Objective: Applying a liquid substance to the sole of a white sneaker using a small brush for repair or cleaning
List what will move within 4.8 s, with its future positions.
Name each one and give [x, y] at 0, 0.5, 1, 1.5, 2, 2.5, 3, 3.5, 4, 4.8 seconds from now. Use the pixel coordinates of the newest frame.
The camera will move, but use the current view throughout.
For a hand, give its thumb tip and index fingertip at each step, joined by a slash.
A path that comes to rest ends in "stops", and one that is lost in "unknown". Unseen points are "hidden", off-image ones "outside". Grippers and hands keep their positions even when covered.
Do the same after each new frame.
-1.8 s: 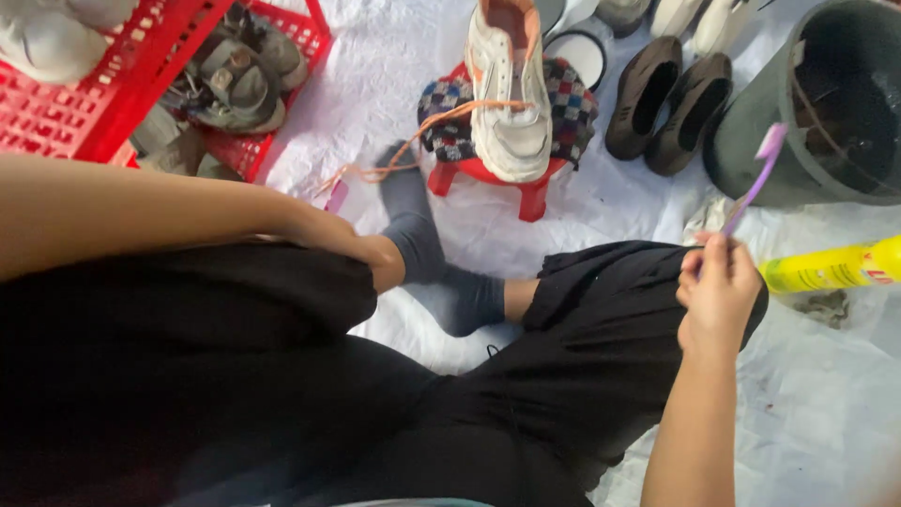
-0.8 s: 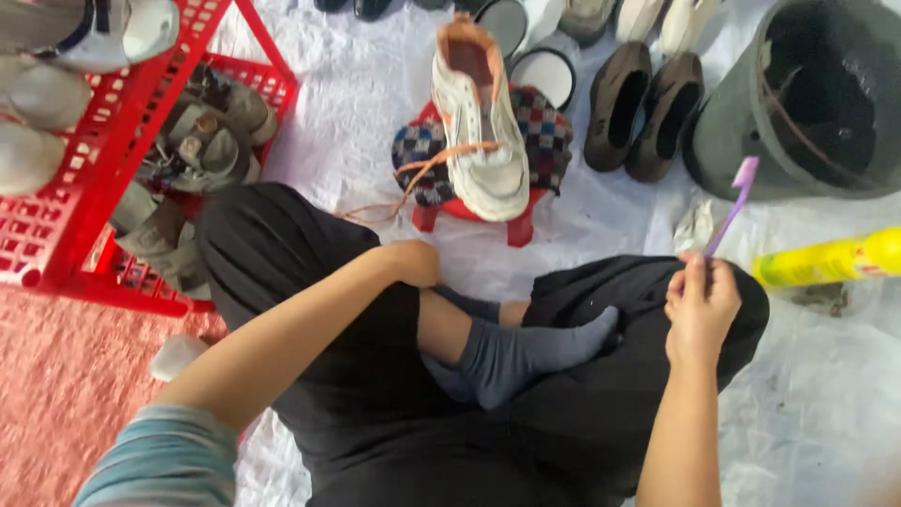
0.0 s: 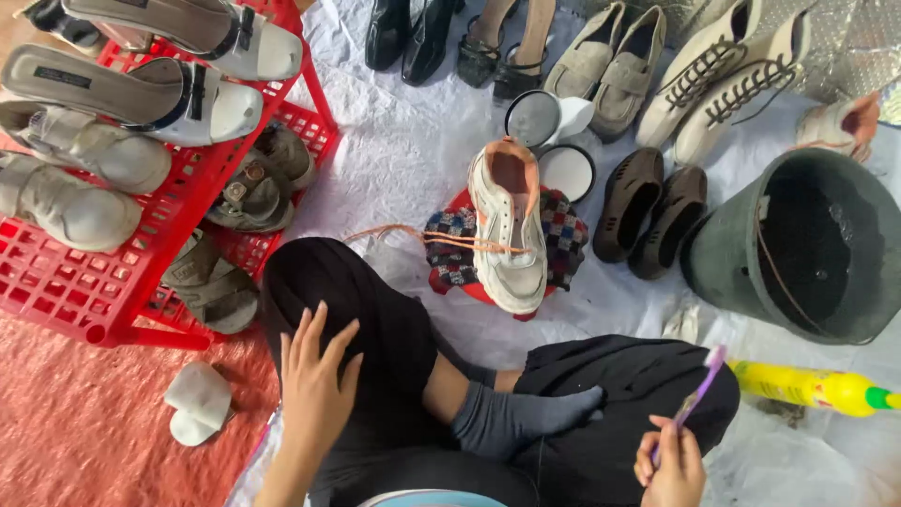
white sneaker with orange laces: [507, 225] [507, 225] [507, 225] [507, 224] [513, 227] [515, 225] [511, 223] [524, 233] stops
purple toothbrush: [691, 401] [616, 259] [587, 185] [535, 99] [570, 112] [568, 108] [552, 112] [569, 240] [577, 328] [556, 307]
left hand: [357, 358]/[356, 323] [509, 335]/[496, 326] [512, 312]/[494, 309] [512, 311]/[506, 308] [477, 316]/[453, 277] [472, 314]/[455, 287] [477, 296]/[455, 283] [489, 309]/[455, 282] [451, 298]/[425, 255] [447, 232]/[448, 231]
right hand: [670, 425]/[654, 419] [603, 294]/[591, 297] [577, 221]/[569, 225] [522, 150]/[543, 147] [539, 142]/[579, 162] [569, 156]/[584, 151] [545, 156]/[569, 155] [585, 270]/[579, 285] [591, 348]/[590, 344] [569, 320]/[565, 309]

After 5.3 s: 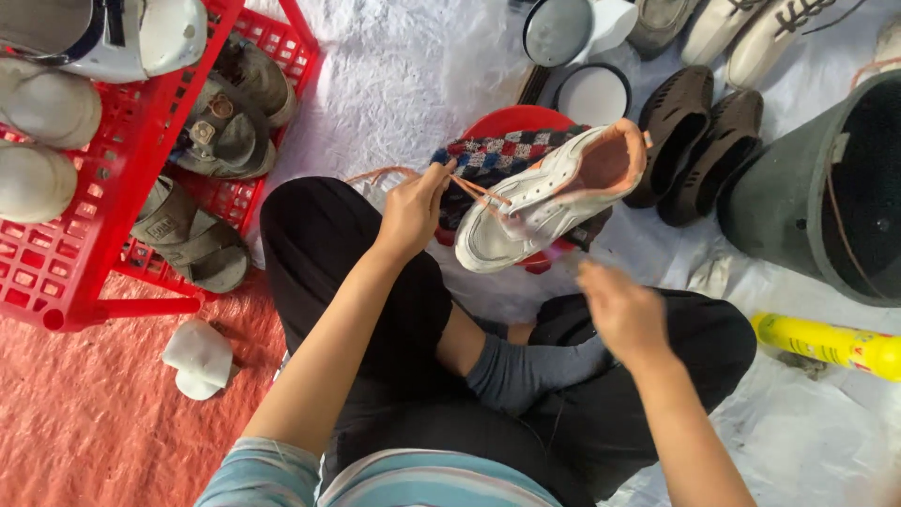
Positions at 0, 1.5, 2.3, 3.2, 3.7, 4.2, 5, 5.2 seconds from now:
purple toothbrush: [566, 255] hidden hidden [588, 258] [558, 252] [561, 259] [576, 258] [581, 253]
left hand: [446, 180]/[454, 173] [448, 182]/[445, 177] [454, 187]/[440, 195] stops
right hand: [579, 279]/[576, 273] [589, 292]/[592, 287] [585, 299]/[583, 295] [597, 287]/[601, 283] [575, 281]/[581, 274] [573, 284]/[580, 283] [587, 279]/[592, 280] [587, 273]/[591, 278]

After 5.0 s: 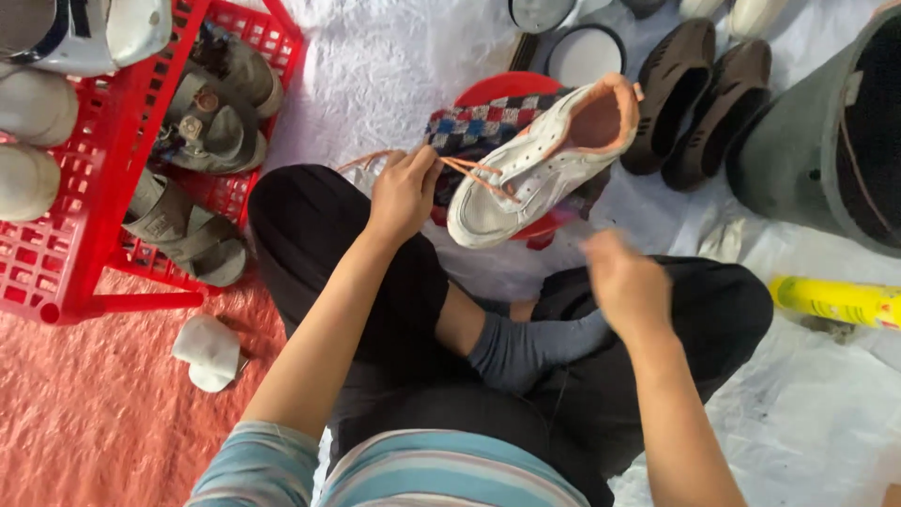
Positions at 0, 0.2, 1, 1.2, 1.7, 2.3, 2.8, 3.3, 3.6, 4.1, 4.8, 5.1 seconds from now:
purple toothbrush: [574, 230] [580, 224] [776, 250] [754, 233] [732, 215] [757, 208] [579, 238] [557, 232] [569, 230] [581, 212] [658, 197] [653, 231]
left hand: [443, 163]/[434, 169] [444, 165]/[434, 170] [305, 234]/[247, 219] [388, 316]/[328, 265] unknown
right hand: [587, 250]/[593, 251] [587, 244]/[592, 249] [766, 274]/[767, 289] [750, 252]/[752, 269] [732, 243]/[736, 257] [749, 245]/[737, 255] [593, 257]/[592, 243] [580, 251]/[576, 239] [592, 258]/[586, 237] [601, 246]/[604, 231] [650, 237]/[643, 228] [648, 268]/[632, 263]

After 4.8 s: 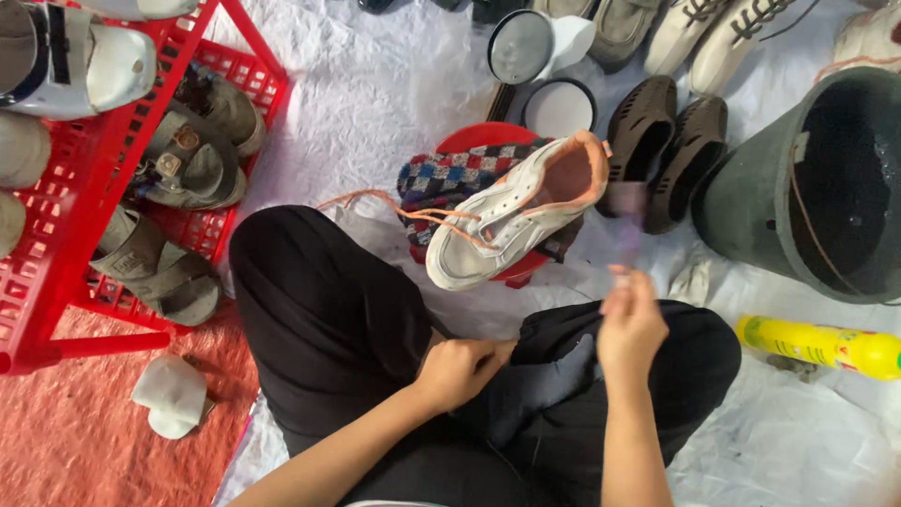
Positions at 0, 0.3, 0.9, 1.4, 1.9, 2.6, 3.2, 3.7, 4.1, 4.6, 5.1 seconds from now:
white sneaker with orange laces: [518, 211] [518, 211] [514, 229] [509, 223] [526, 206] [474, 203] stops
purple toothbrush: [628, 242] [624, 274] [645, 301] [647, 302] [646, 305] [527, 267] [524, 255] [524, 275] [507, 231] [509, 231] [515, 236]
left hand: [498, 358]/[487, 364] [542, 277]/[541, 269] [591, 216]/[567, 193] [591, 233]/[553, 209] [573, 156]/[536, 166] [463, 140]/[471, 147] [472, 120]/[478, 138] [446, 114]/[480, 139] [443, 111]/[465, 114] [419, 137]/[442, 160] [425, 150]/[434, 179]
right hand: [621, 280]/[615, 271] [620, 310]/[605, 304] [645, 332]/[623, 329] [646, 333]/[621, 329] [642, 338]/[620, 331] [562, 285]/[555, 271] [568, 260]/[551, 254] [574, 290]/[560, 273] [546, 249]/[540, 240] [548, 271]/[542, 248] [551, 285]/[535, 253]

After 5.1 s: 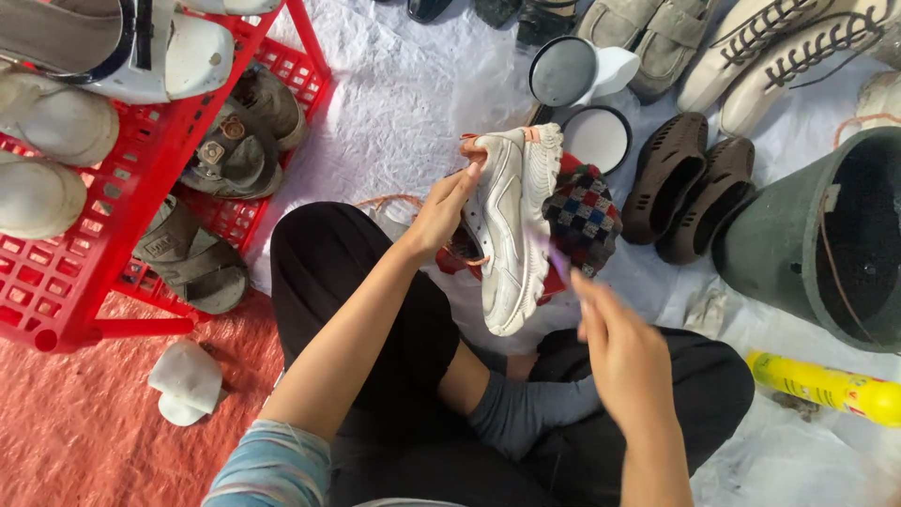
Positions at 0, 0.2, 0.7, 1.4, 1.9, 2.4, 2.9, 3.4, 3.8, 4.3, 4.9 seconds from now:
purple toothbrush: [556, 259] [556, 226] [538, 242] [543, 304] [539, 295] [541, 284] [543, 300] [544, 294] [552, 290] [557, 290] [568, 236]
left hand: [475, 167]/[478, 196] [473, 171]/[496, 172] [475, 171]/[500, 169] [478, 173]/[504, 172] [479, 176]/[503, 172] [486, 171]/[504, 164] [482, 175]/[509, 172] [484, 173]/[507, 167] [485, 175]/[510, 167] stops
right hand: [589, 311]/[574, 278] [579, 273]/[569, 245] [553, 299]/[549, 267] [550, 366]/[550, 327] [545, 361]/[547, 321] [547, 344]/[549, 308] [545, 367]/[550, 330] [546, 364]/[551, 327] [561, 359]/[562, 318] [573, 353]/[568, 311] [584, 284]/[575, 245]

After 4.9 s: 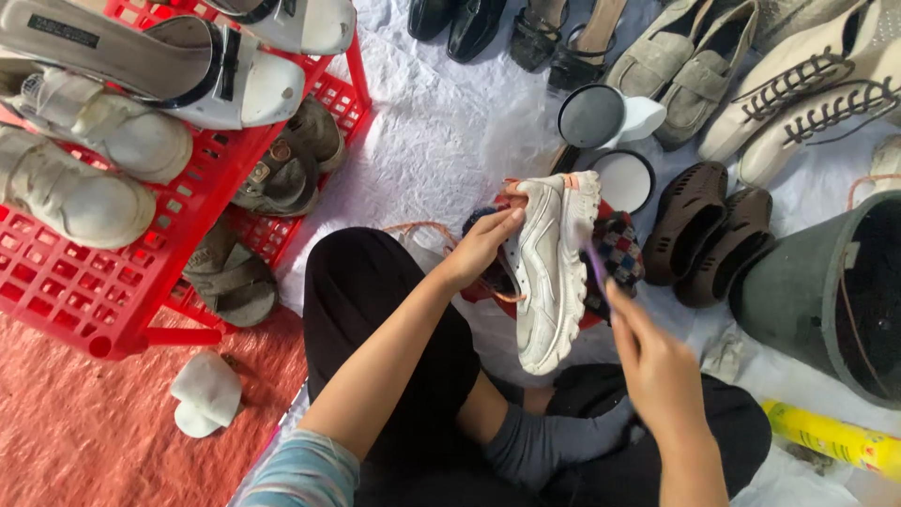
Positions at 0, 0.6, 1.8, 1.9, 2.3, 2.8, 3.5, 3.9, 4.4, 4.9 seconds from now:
white sneaker with orange laces: [552, 268] [553, 268] [552, 268] [552, 265] [550, 267] [550, 264] [547, 263] [572, 266] [543, 245] [580, 259]
purple toothbrush: [600, 273] [603, 268] [580, 230] [582, 218] [599, 251] [608, 236] [616, 324] [685, 334] [669, 352] [665, 347]
left hand: [521, 212]/[545, 210] [521, 213]/[543, 214] [530, 211]/[543, 209] [530, 212]/[542, 210] [522, 212]/[545, 210] [533, 210]/[541, 203] [533, 212]/[541, 208] [561, 215]/[558, 228] [561, 147]/[555, 134] [612, 200]/[601, 201]
right hand: [614, 322]/[607, 283] [620, 323]/[613, 285] [597, 272]/[589, 244] [599, 264]/[594, 236] [611, 302]/[606, 266] [611, 289]/[608, 256] [629, 375]/[627, 338] [680, 370]/[675, 354] [665, 378]/[657, 364] [662, 375]/[653, 361]

